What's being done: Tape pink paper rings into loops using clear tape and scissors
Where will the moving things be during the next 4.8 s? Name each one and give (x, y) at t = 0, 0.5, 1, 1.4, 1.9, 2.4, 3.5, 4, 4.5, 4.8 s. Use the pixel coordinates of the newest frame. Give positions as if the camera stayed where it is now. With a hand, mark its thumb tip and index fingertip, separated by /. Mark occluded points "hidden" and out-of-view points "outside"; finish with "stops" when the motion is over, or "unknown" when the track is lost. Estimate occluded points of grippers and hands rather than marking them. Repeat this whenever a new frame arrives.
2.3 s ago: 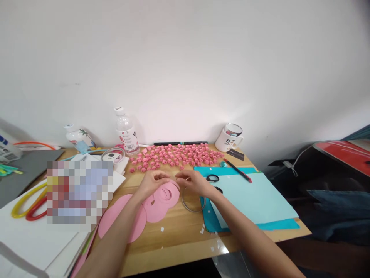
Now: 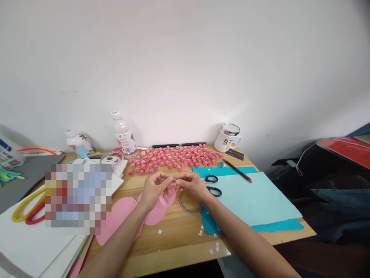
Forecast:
pink paper spiral strip: (169, 192) (169, 190) (169, 191) (170, 192) (177, 195) stops
right hand: (175, 182)/(173, 179) (176, 178)/(172, 181) (176, 179)/(174, 181) (176, 180)/(175, 176) (178, 179)/(177, 173) stops

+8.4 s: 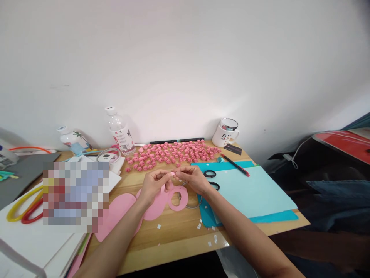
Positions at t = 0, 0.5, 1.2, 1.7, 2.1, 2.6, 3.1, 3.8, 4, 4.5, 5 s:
pink paper spiral strip: (175, 195) (176, 194) (176, 196) (176, 196) (176, 197) (179, 194) (178, 189) (179, 191) (176, 188) (174, 185) (174, 186)

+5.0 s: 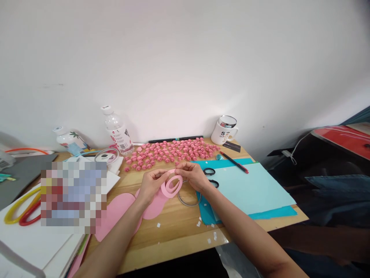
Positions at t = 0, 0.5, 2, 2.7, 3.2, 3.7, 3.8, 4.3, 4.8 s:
pink paper spiral strip: (172, 185) (173, 180) (173, 180) (174, 182) (174, 184) (174, 174) (175, 175) (176, 183) (173, 184)
left hand: (172, 173)/(172, 173) (172, 172)/(173, 175) (173, 173)/(173, 173) (173, 173)/(174, 174) (172, 173)/(173, 177) (172, 174)/(171, 176) (172, 174)/(172, 177) (177, 179)/(175, 174) (175, 179)/(174, 176)

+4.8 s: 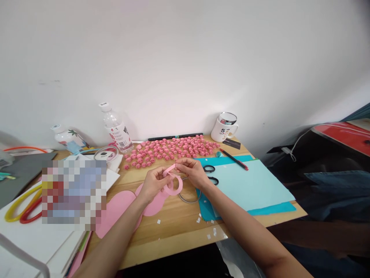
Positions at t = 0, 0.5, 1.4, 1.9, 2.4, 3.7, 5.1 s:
left hand: (175, 177)/(174, 174) (175, 175)/(174, 171) (171, 171)/(172, 173) (173, 172)/(172, 178) (174, 173)/(173, 181) stops

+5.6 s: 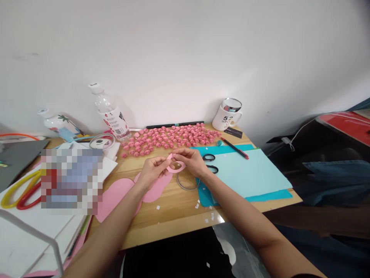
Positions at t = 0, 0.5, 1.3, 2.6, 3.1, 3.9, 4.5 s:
pink paper spiral strip: (176, 164) (176, 163) (177, 164) (172, 169) (172, 170) (173, 154) (166, 164)
left hand: (172, 159)/(173, 165) (174, 161)/(173, 162) (174, 161)/(175, 161) (171, 161)/(172, 164) (174, 163)/(173, 167) (170, 158)/(169, 159) (176, 166)/(173, 162)
right hand: (175, 156)/(174, 154) (177, 157)/(175, 154) (176, 158)/(175, 156) (171, 163)/(173, 161) (168, 171)/(174, 163) (174, 156)/(178, 146) (172, 163)/(174, 150)

